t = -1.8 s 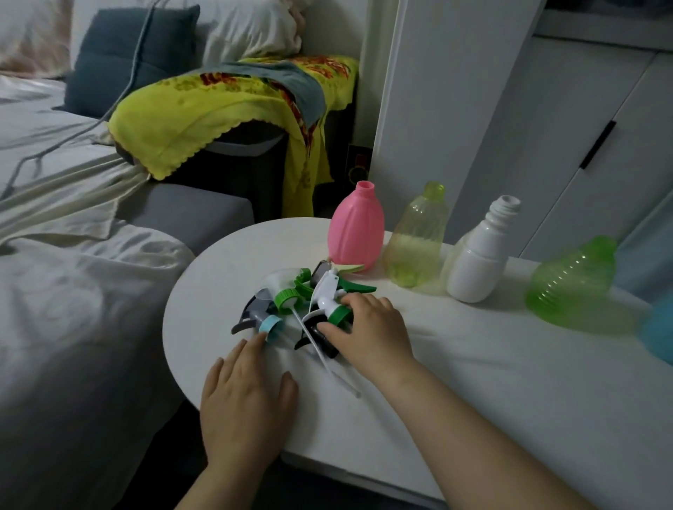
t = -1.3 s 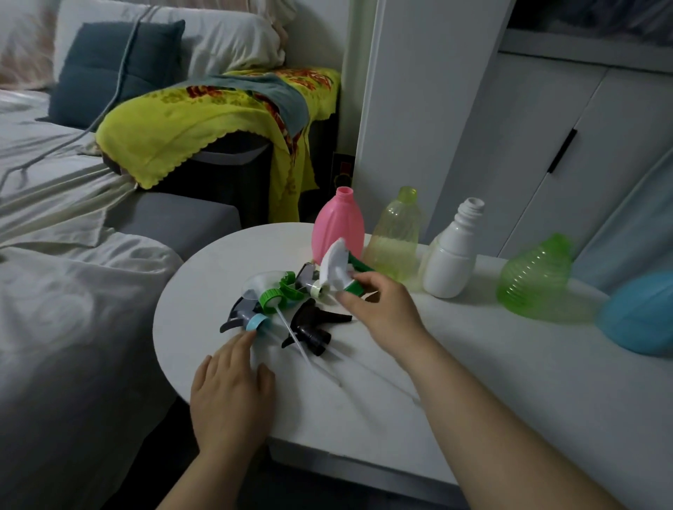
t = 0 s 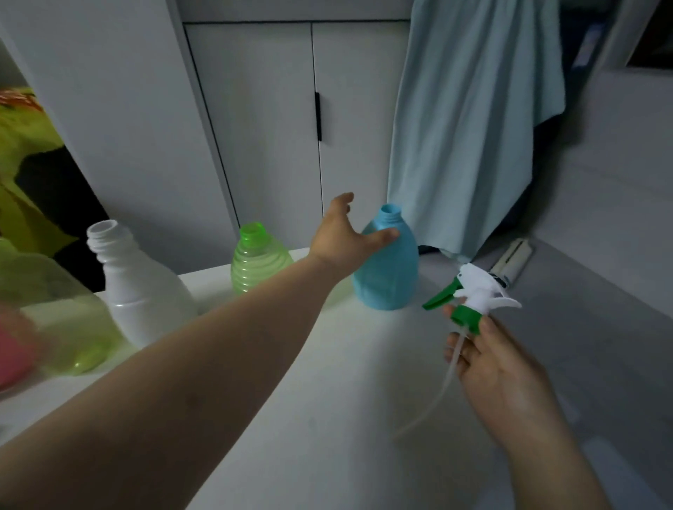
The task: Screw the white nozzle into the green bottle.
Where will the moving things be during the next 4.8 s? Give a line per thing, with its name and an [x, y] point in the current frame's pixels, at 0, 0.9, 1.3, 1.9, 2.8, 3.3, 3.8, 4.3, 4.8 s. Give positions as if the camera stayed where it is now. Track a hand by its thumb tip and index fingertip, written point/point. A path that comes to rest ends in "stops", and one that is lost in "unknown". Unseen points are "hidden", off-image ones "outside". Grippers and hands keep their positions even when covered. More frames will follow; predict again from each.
white spray nozzle with dark green trigger: [476, 293] [411, 284] [461, 264] [401, 241] [201, 123] [185, 302] [189, 298] [195, 298] [186, 305]
green ribbed bottle: [259, 261] [259, 261] [273, 287] [207, 408] [205, 405] [203, 409] [196, 413] [200, 413] [203, 410]
left hand: [395, 228]/[351, 194] [285, 248]/[244, 219] [293, 289]/[248, 237] [221, 436]/[195, 351] [221, 433]/[180, 370] [214, 431]/[179, 367] stops
right hand: [473, 316]/[460, 305] [408, 315]/[390, 303] [444, 291]/[437, 275] [383, 252]/[372, 229] [188, 186]/[187, 150] [180, 350]/[169, 311] [167, 361]/[171, 317] [175, 354]/[177, 318] [167, 353]/[160, 333]

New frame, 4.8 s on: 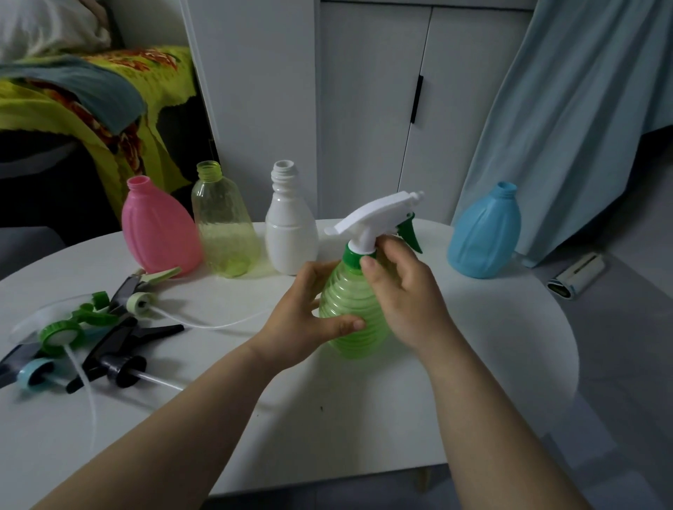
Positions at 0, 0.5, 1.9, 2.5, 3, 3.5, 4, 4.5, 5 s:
white spray nozzle with dark green trigger: [373, 223] [365, 222] [369, 222] [370, 223] [379, 226] [422, 198] [413, 161] [411, 160] [408, 158]
green ribbed bottle: [353, 308] [352, 310] [356, 309] [356, 307] [358, 311] [389, 271] [393, 232] [393, 231] [388, 224]
left hand: [361, 323]/[345, 276] [361, 323]/[345, 276] [362, 326]/[348, 276] [370, 322]/[352, 274] [373, 325]/[359, 268] [355, 329]/[338, 288] [350, 336]/[339, 300] [348, 335]/[337, 299] [298, 363]/[316, 347]
right hand: [352, 256]/[346, 242] [336, 264]/[354, 227] [340, 265]/[362, 243] [343, 257]/[350, 236] [349, 261]/[353, 241] [394, 224]/[400, 212] [393, 186]/[398, 177] [391, 189]/[414, 162] [404, 182]/[405, 163]

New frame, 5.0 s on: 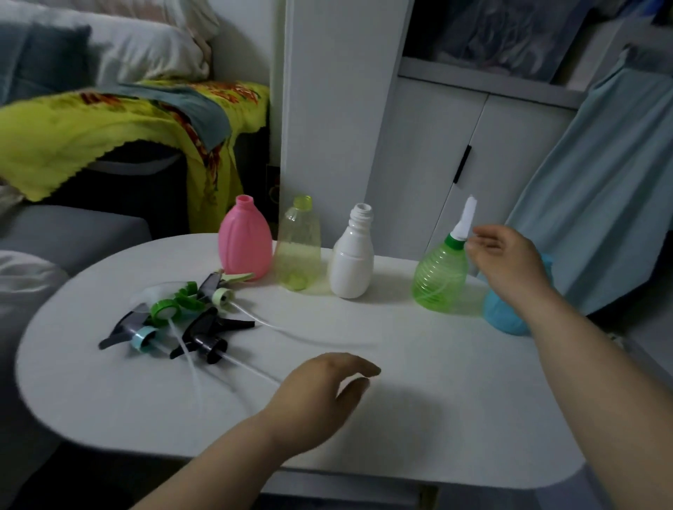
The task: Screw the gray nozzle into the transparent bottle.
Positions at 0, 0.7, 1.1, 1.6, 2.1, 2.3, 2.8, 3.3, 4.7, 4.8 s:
gray spray nozzle with pale green collar: [213, 287] [213, 287] [219, 288] [251, 284] [350, 222] [392, 222] [417, 230] [455, 197] [346, 216] [334, 229]
transparent yellowish bottle: [299, 245] [299, 245] [299, 245] [299, 245] [299, 245] [299, 245] [301, 247] [293, 285] [303, 330] [303, 332]
left hand: [366, 370]/[380, 360] [168, 323]/[158, 286] [167, 319]/[169, 288] [168, 322]/[184, 294] [204, 300]/[217, 278] [275, 246]/[270, 216] [324, 233]/[294, 194] [310, 276]/[287, 233] [317, 332]/[302, 285] [316, 330]/[303, 285]
right hand: [464, 241]/[466, 226] [220, 281]/[227, 267] [217, 296]/[225, 290] [254, 294]/[253, 278] [345, 250]/[342, 234] [382, 247]/[378, 232] [405, 249]/[399, 235] [434, 209]/[439, 201] [318, 246]/[323, 230] [309, 262]/[310, 246]

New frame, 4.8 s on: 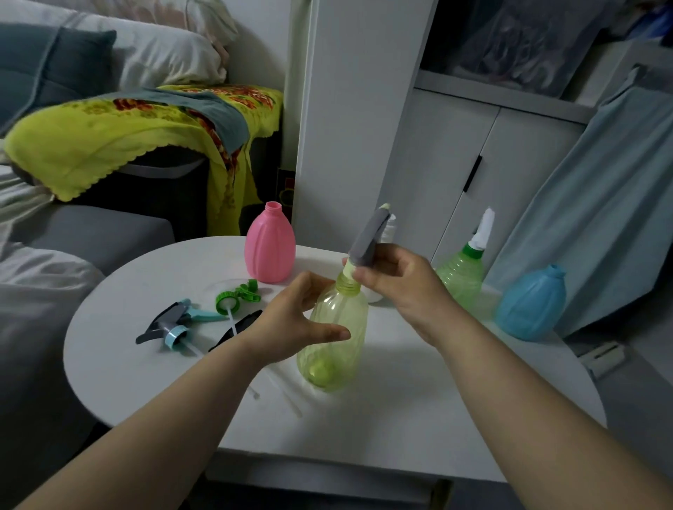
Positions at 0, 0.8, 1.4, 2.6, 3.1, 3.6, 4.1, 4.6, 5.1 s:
gray spray nozzle with pale green collar: [369, 239] [367, 248] [369, 248] [372, 247] [372, 248] [373, 247] [370, 246] [374, 245] [381, 213]
transparent yellowish bottle: [335, 334] [339, 334] [341, 333] [343, 331] [343, 331] [345, 330] [343, 328] [347, 331] [342, 287]
left hand: [350, 333]/[339, 291] [355, 332]/[344, 289] [356, 332]/[345, 289] [358, 330]/[345, 288] [359, 330]/[345, 288] [364, 327]/[343, 286] [347, 335]/[353, 284] [364, 333]/[346, 277] [276, 330]/[271, 298]
right hand: [347, 269]/[348, 254] [338, 278]/[357, 271] [342, 274]/[348, 261] [345, 268]/[355, 267] [349, 277]/[361, 265] [348, 274]/[354, 259] [342, 281]/[346, 263] [346, 273]/[350, 257] [354, 235]/[358, 226]

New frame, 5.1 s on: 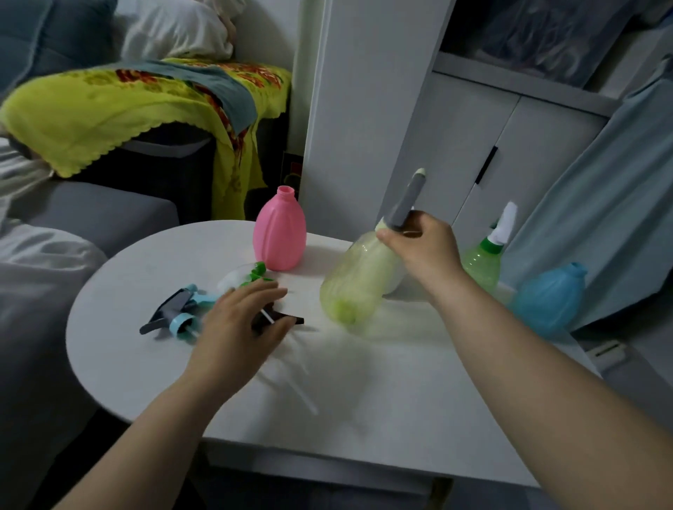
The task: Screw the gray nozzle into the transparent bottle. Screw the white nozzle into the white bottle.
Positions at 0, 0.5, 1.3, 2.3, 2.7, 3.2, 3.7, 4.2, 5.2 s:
gray spray nozzle with pale green collar: [405, 202] [363, 171] stops
transparent yellowish bottle: [359, 279] [340, 239] stops
translucent white spray nozzle with bright green collar: [240, 280] [240, 280] [240, 280] [257, 272] [411, 240] [523, 236] [536, 217] [610, 208] [513, 191]
white bottle: [394, 276] [394, 276] [394, 276] [394, 276] [394, 276] [394, 276] [393, 254] [399, 305] [401, 329]
left hand: [290, 321]/[286, 288] [258, 338]/[259, 315] [249, 335]/[251, 308] [249, 330]/[252, 301] [254, 328]/[253, 284] [383, 256]/[377, 215] [413, 238]/[392, 200] [417, 288]/[419, 257] [419, 328]/[420, 290]
right hand: [375, 224]/[379, 216] [345, 186]/[350, 183] [348, 185]/[373, 174] [257, 282]/[265, 271] [405, 260]/[404, 247] [505, 249]/[512, 244] [524, 233]/[520, 225] [582, 221]/[587, 211] [473, 220]/[490, 200]

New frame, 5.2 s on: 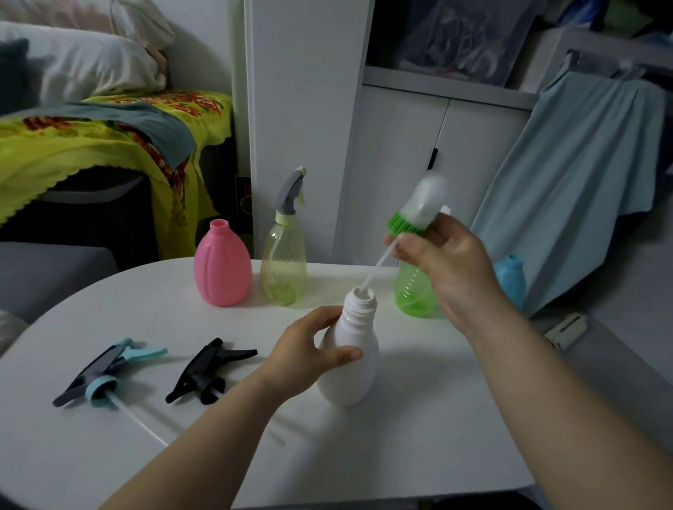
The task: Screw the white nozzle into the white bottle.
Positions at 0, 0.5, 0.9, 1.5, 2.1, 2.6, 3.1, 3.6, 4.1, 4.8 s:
translucent white spray nozzle with bright green collar: [421, 205] [370, 268] [368, 269] [364, 268] [368, 269] stops
right hand: [392, 237]/[402, 217] [352, 307]/[359, 280] [338, 302]/[362, 285] [344, 300]/[374, 276] [338, 300]/[374, 281] [342, 300]/[371, 288] [344, 298]/[368, 281] [341, 298]/[372, 285] [344, 299]/[357, 278] [348, 302]/[352, 278]

